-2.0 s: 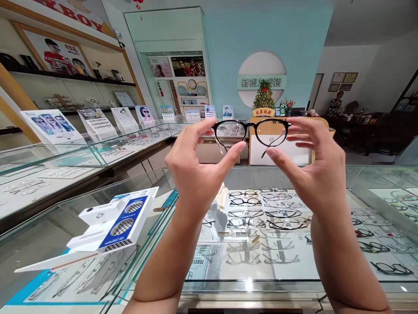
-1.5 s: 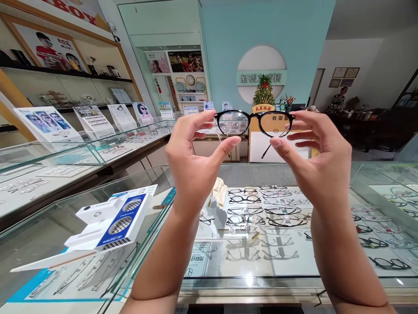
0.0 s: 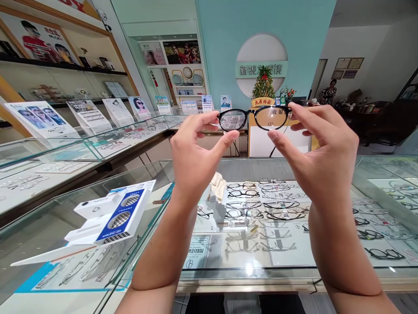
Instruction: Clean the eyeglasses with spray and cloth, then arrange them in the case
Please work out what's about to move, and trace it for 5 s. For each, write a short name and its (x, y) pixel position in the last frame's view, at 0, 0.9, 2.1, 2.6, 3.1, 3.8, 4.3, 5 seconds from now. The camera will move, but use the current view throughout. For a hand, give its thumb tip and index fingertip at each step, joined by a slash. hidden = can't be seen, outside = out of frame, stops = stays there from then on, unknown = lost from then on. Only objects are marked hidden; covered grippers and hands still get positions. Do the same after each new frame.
black round-frame eyeglasses: (252, 118) (249, 116) (248, 118) (249, 117) (249, 117) (248, 116) (244, 116) (250, 119)
left hand: (240, 132)/(224, 115) (240, 133)/(216, 110) (241, 141)/(216, 108) (236, 139)/(217, 107) (237, 134)/(221, 107) (239, 135)/(217, 105) (239, 135)/(203, 105) (244, 136)/(211, 101)
right hand: (271, 131)/(279, 104) (268, 132)/(276, 107) (265, 136)/(270, 115) (263, 135)/(278, 109) (265, 134)/(279, 106) (264, 134)/(280, 107) (273, 126)/(276, 107) (291, 114)/(286, 114)

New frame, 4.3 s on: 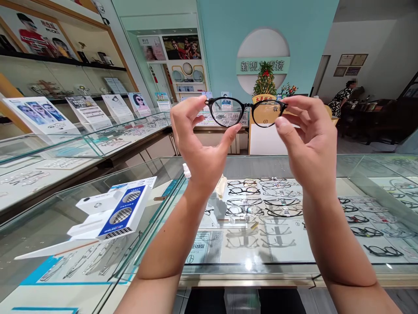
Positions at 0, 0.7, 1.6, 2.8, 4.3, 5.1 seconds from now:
black round-frame eyeglasses: (247, 112) (253, 114) (252, 115) (250, 117) (253, 117) (238, 171)
left hand: (241, 131)/(205, 99) (246, 132)/(213, 95) (245, 131)/(214, 109) (244, 132)/(208, 107) (241, 123)/(251, 146) (195, 198)/(199, 195)
right hand: (277, 122)/(280, 102) (295, 109)/(290, 109) (288, 107)/(287, 117) (284, 109)/(278, 116) (252, 136)/(256, 138) (247, 171)/(248, 177)

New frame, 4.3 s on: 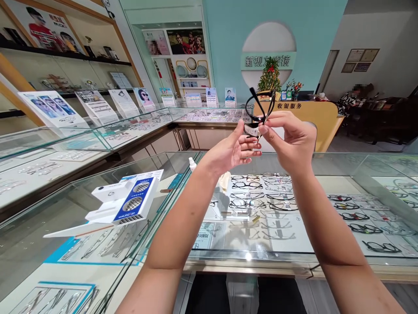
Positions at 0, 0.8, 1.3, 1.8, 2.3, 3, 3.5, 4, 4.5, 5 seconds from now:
black round-frame eyeglasses: hidden (237, 168) (238, 177) (245, 176) stops
thin metal-frame eyeglasses: (214, 203) (214, 203) (202, 200) (205, 183) (241, 167) (245, 162) (249, 164) (243, 159) (238, 155) (254, 166)
left hand: (247, 119)/(255, 141) (200, 190)/(204, 188) (199, 198)/(205, 196) (212, 182)/(210, 181) (243, 168)/(238, 170) (246, 173)/(242, 168) (250, 178)/(247, 172) (245, 172)/(241, 168) (243, 170)/(237, 165) (252, 181)/(235, 172)
right hand: (258, 130)/(261, 132) (250, 166)/(250, 172) (247, 175)/(248, 180) (249, 155)/(252, 159) (244, 175)/(247, 178) (256, 165)/(257, 170) (256, 165)/(274, 153) (261, 171)/(265, 160) (258, 171)/(255, 166) (245, 173)/(243, 178)

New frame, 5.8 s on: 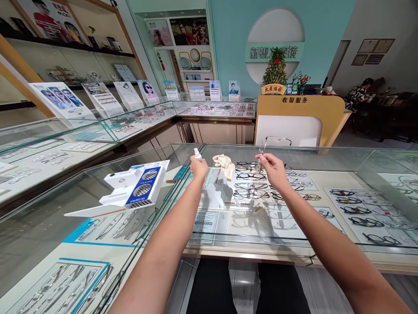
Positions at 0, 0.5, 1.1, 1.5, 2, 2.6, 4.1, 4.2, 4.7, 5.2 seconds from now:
thin metal-frame eyeglasses: (263, 151) (264, 148) (249, 159) (253, 156) (260, 153) (263, 150) (264, 150) (264, 149) (259, 153) (262, 152)
small white spray bottle: (198, 157) (221, 154) (236, 161) (238, 161) (240, 160) (195, 155) (205, 154) stops
cream cleaning cloth: (225, 165) (225, 165) (225, 165) (225, 165) (225, 165) (225, 165) (218, 152) (218, 148) (239, 167) (254, 178)
left hand: (204, 160)/(198, 156) (220, 142)/(225, 155) (238, 154)/(236, 167) (238, 154)/(236, 167) (242, 160)/(237, 165) (201, 159)/(196, 154) (211, 148)/(213, 150) (207, 143)/(212, 142) (219, 161)/(227, 161) (250, 163)/(246, 167)
right hand: (260, 156)/(256, 161) (261, 155)/(256, 160) (250, 164)/(246, 171) (254, 160)/(248, 167) (259, 156)/(252, 162) (262, 154)/(257, 160) (262, 154)/(256, 160) (262, 154)/(256, 159) (262, 156)/(256, 163) (261, 157)/(254, 160)

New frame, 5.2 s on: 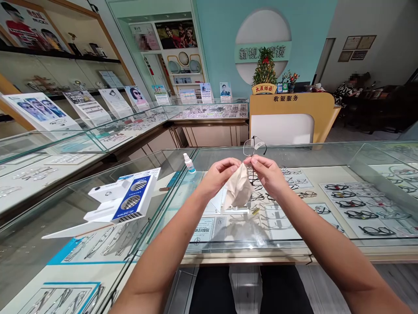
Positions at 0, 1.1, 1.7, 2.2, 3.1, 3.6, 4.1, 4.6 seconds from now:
thin metal-frame eyeglasses: (251, 154) (249, 154) (245, 159) (248, 156) (246, 158) (240, 161) (239, 165) (240, 165)
cream cleaning cloth: (238, 187) (249, 188) (241, 192) (244, 187) (237, 186) (232, 167) (237, 174) (238, 175)
left hand: (240, 167)/(237, 171) (256, 177)/(252, 178) (242, 167)/(241, 180) (252, 178)/(253, 173) (240, 165)/(245, 173) (224, 156)/(235, 160) (243, 171)/(238, 164) (242, 169)/(240, 164)
right hand: (251, 160)/(245, 163) (250, 160)/(242, 166) (244, 169)/(232, 169) (250, 161)/(253, 169) (245, 166)/(247, 169) (244, 171)/(246, 176) stops

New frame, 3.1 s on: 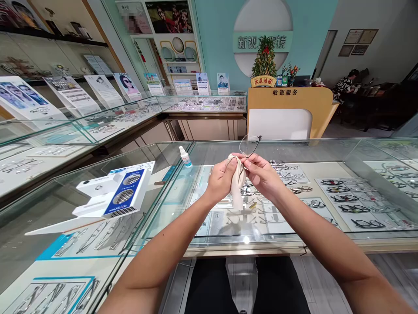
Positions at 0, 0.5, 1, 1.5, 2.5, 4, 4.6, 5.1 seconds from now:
thin metal-frame eyeglasses: (246, 152) (240, 155) (238, 159) (239, 159) (252, 147) (240, 76) (241, 77) (244, 79)
cream cleaning cloth: (236, 181) (232, 161) (237, 169) (237, 170) (208, 148) (207, 162) stops
left hand: (240, 159)/(244, 168) (222, 149)/(233, 154) (243, 166)/(237, 159) (242, 164)/(238, 158) (210, 144)/(210, 141) (236, 95)/(191, 58) (231, 96)/(195, 59) (232, 96)/(201, 67)
right hand: (245, 161)/(247, 164) (244, 165)/(246, 171) (242, 170)/(244, 175) (243, 168)/(243, 173) (256, 151)/(257, 157) (256, 105)/(286, 47) (260, 98)/(278, 68) (270, 97)/(281, 67)

